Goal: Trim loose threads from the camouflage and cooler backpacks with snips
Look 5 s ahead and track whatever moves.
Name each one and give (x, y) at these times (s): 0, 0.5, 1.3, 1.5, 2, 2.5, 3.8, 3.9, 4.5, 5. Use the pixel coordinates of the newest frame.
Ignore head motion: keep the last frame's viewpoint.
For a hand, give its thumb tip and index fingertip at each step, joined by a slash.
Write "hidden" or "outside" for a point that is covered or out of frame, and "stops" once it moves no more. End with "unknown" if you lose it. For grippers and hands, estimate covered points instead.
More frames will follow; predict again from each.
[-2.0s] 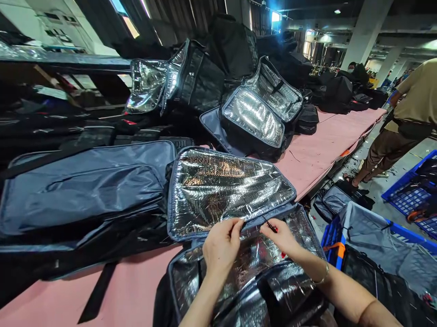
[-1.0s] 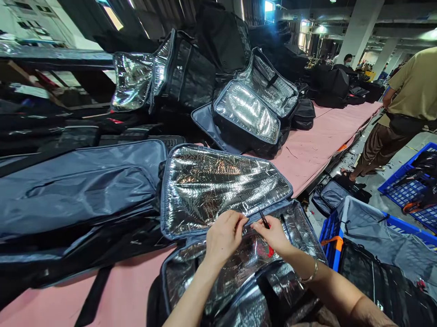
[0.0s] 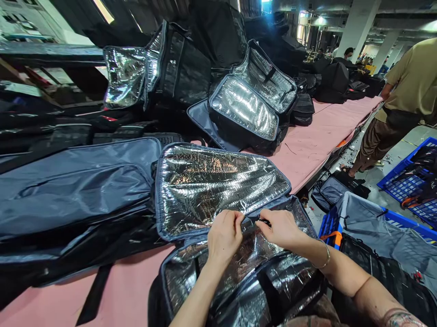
red-handled thread snips: (263, 221) (262, 219) (273, 212) (265, 216) (253, 219) (255, 222) (252, 224) stops
right hand: (259, 223)/(262, 224) (256, 222)/(259, 222) (263, 213)/(266, 214) (258, 218)/(261, 217) (249, 223)/(253, 220) (249, 225)/(254, 222) (247, 226)/(251, 224) (247, 227)/(251, 225) (243, 226)/(248, 225) (243, 226)/(247, 227)

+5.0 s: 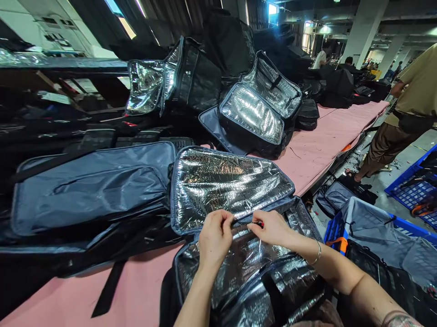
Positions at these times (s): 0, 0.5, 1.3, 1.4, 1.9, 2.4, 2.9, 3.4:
red-handled thread snips: (257, 223) (273, 202) (277, 191) (279, 196) (288, 192) (294, 189) (286, 185) hidden
left hand: (229, 218)/(231, 221) (223, 222)/(227, 233) (260, 220)/(259, 222) (259, 220)/(258, 222) (258, 219)/(257, 222) (250, 212)/(251, 211) (247, 212)/(250, 211) (246, 214)/(251, 211)
right hand: (250, 226)/(253, 227) (271, 206)/(269, 203) (272, 200)/(269, 194) (276, 199)/(270, 197) (272, 202)/(268, 205) (272, 198)/(269, 201) (263, 201)/(262, 203) (271, 195)/(267, 195)

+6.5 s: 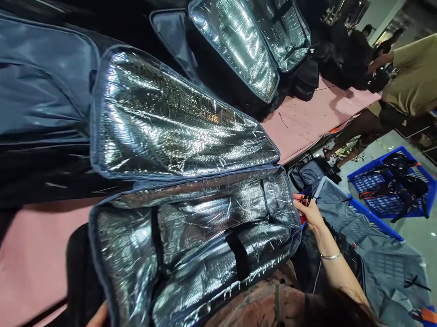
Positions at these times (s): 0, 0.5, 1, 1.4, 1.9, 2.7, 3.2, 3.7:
black cooler backpack with silver foil lining: (191, 195) (190, 192) (195, 191) (201, 200) (206, 196) (204, 198) (206, 196) (208, 196)
red-handled thread snips: (305, 203) (306, 210) (305, 206) (294, 241) (286, 235) (265, 236) (282, 230) (271, 228)
right hand: (293, 202)/(291, 198) (295, 203)/(293, 201) (295, 205)/(298, 199) (259, 241)/(255, 235) (249, 241)/(247, 239) (233, 252)/(235, 248) (248, 234)/(244, 228) (246, 233)/(242, 231)

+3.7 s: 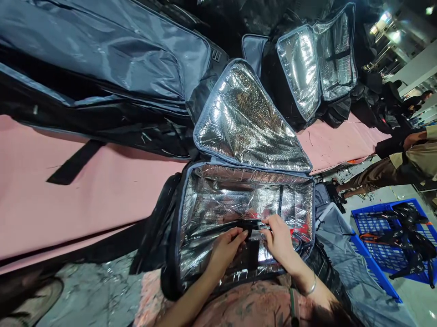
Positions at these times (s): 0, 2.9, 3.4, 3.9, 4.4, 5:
black cooler backpack with silver foil lining: (244, 183) (211, 195) (215, 189) (216, 188) (219, 188) (222, 184)
red-handled thread snips: (288, 232) (273, 168) (276, 167) (274, 166) (275, 168) (293, 158)
left hand: (250, 231)/(245, 239) (45, 183)/outside (222, 170)/(223, 166) (249, 210)/(249, 210) (239, 174)/(227, 175) (240, 180)/(237, 182)
right hand: (265, 228)/(261, 225) (229, 168)/(226, 170) (230, 167)/(230, 168) (229, 167)/(234, 167) (229, 163)/(230, 165) (262, 161)/(260, 161)

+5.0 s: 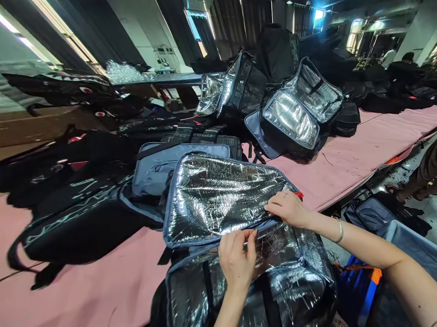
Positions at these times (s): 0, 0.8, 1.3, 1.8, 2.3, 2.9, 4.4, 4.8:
red-handled thread snips: (295, 196) (295, 195) (301, 197) (302, 192) (292, 190) (287, 188) (279, 204) (279, 204)
left hand: (254, 234)/(254, 236) (255, 232)/(254, 236) (252, 245)/(259, 256) (253, 214)/(253, 221) (251, 216)/(253, 221) (251, 217)/(252, 222) (264, 225)/(265, 225) (265, 225)/(263, 227)
right hand: (268, 211)/(267, 211) (271, 213)/(267, 215) (274, 205)/(272, 201) (275, 208)/(270, 206) (268, 213)/(266, 210) (265, 213)/(263, 212) (271, 211)/(274, 211) (273, 210)/(276, 212)

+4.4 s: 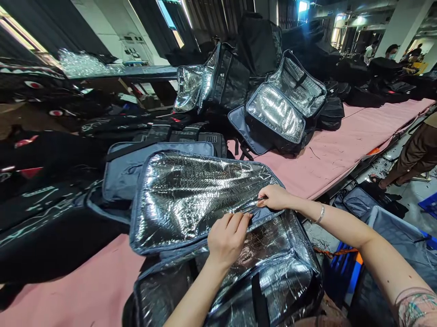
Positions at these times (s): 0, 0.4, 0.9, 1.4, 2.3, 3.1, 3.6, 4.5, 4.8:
red-handled thread snips: (264, 198) (264, 198) (265, 198) (265, 197) (264, 198) (267, 204) (268, 205) (292, 201) (292, 201)
left hand: (248, 220)/(249, 219) (249, 219)/(247, 221) (245, 225)/(243, 223) (241, 219)/(241, 215) (242, 220)/(242, 210) (244, 214)/(244, 220) (248, 219)/(244, 227) (244, 219)/(244, 221) (244, 219)/(245, 221)
right hand: (256, 206)/(260, 205) (258, 205)/(261, 206) (258, 204)/(262, 206) (258, 203)/(262, 206) (257, 204)/(261, 205) (268, 205)/(263, 208) (271, 207)/(264, 209) (261, 213)/(262, 210) (260, 214)/(262, 211)

